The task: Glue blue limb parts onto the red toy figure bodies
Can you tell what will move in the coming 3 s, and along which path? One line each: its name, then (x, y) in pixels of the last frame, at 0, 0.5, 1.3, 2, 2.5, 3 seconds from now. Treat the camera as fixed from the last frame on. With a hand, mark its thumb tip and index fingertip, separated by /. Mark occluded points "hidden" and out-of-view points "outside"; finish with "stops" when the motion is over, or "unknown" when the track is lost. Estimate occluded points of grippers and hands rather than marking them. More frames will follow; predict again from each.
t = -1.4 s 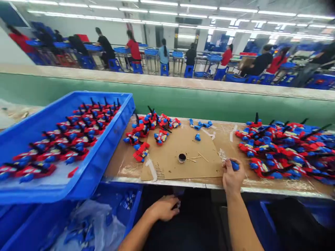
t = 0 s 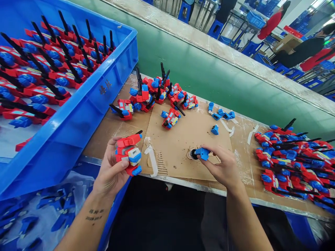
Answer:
red toy figure body: (129, 153) (143, 158) (167, 160) (170, 171) (168, 168) (163, 173)
blue limb part: (202, 153) (204, 144) (201, 162) (209, 171) (206, 172) (206, 176)
left hand: (130, 160)/(122, 139) (142, 169)/(136, 143) (173, 168)/(163, 144) (167, 154)/(174, 151) (176, 184)/(165, 152) (179, 194)/(139, 152)
right hand: (201, 155)/(200, 148) (198, 146)/(201, 139) (197, 163)/(200, 152) (202, 175)/(211, 159) (195, 175)/(205, 161) (200, 176)/(204, 171)

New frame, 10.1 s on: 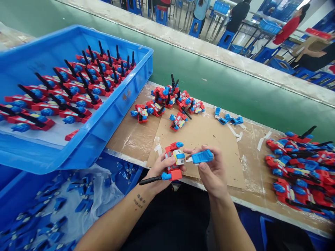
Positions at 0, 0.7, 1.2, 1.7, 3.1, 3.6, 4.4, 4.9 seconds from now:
red toy figure body: (174, 161) (173, 165) (184, 142) (284, 143) hidden hidden hidden hidden
blue limb part: (202, 157) (194, 170) (199, 136) hidden hidden hidden hidden hidden
red toy figure body: (141, 113) (141, 113) (141, 113) (141, 113) (152, 135) (150, 137) (155, 153) (179, 157)
blue limb part: hidden hidden hidden hidden hidden (211, 154) (207, 149) (205, 153)
left hand: (176, 158)/(180, 147) (182, 161)/(182, 150) (182, 144)/(179, 141) unknown
right hand: (199, 164)/(203, 149) (187, 173)/(191, 163) (190, 163)/(185, 152) (275, 147)/(274, 143) unknown

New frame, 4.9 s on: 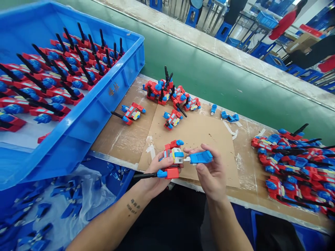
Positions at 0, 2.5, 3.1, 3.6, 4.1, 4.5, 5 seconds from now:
red toy figure body: (133, 113) (142, 111) (130, 127) (136, 145) (153, 162) (152, 161) (165, 169)
blue limb part: (233, 118) (233, 118) (222, 134) (207, 155) (203, 151) (202, 145) (203, 156)
left hand: (176, 159)/(180, 151) (138, 121)/(139, 114) (126, 119)/(129, 114) (146, 140)/(140, 126) (163, 156)/(160, 141) (162, 156)/(160, 139) (173, 163)/(172, 147)
right hand: (195, 165)/(202, 146) (262, 123)/(255, 119) unknown

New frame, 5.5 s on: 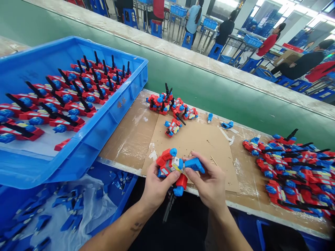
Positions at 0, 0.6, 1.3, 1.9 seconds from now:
red toy figure body: (172, 169) (185, 148) (255, 163) hidden
blue limb part: (194, 165) (208, 150) (241, 167) (268, 181)
left hand: (179, 172)/(173, 156) (183, 148)/(181, 142) unknown
right hand: (185, 170)/(189, 153) (191, 171)/(187, 164) (245, 165)/(247, 165) (239, 138)/(234, 136)

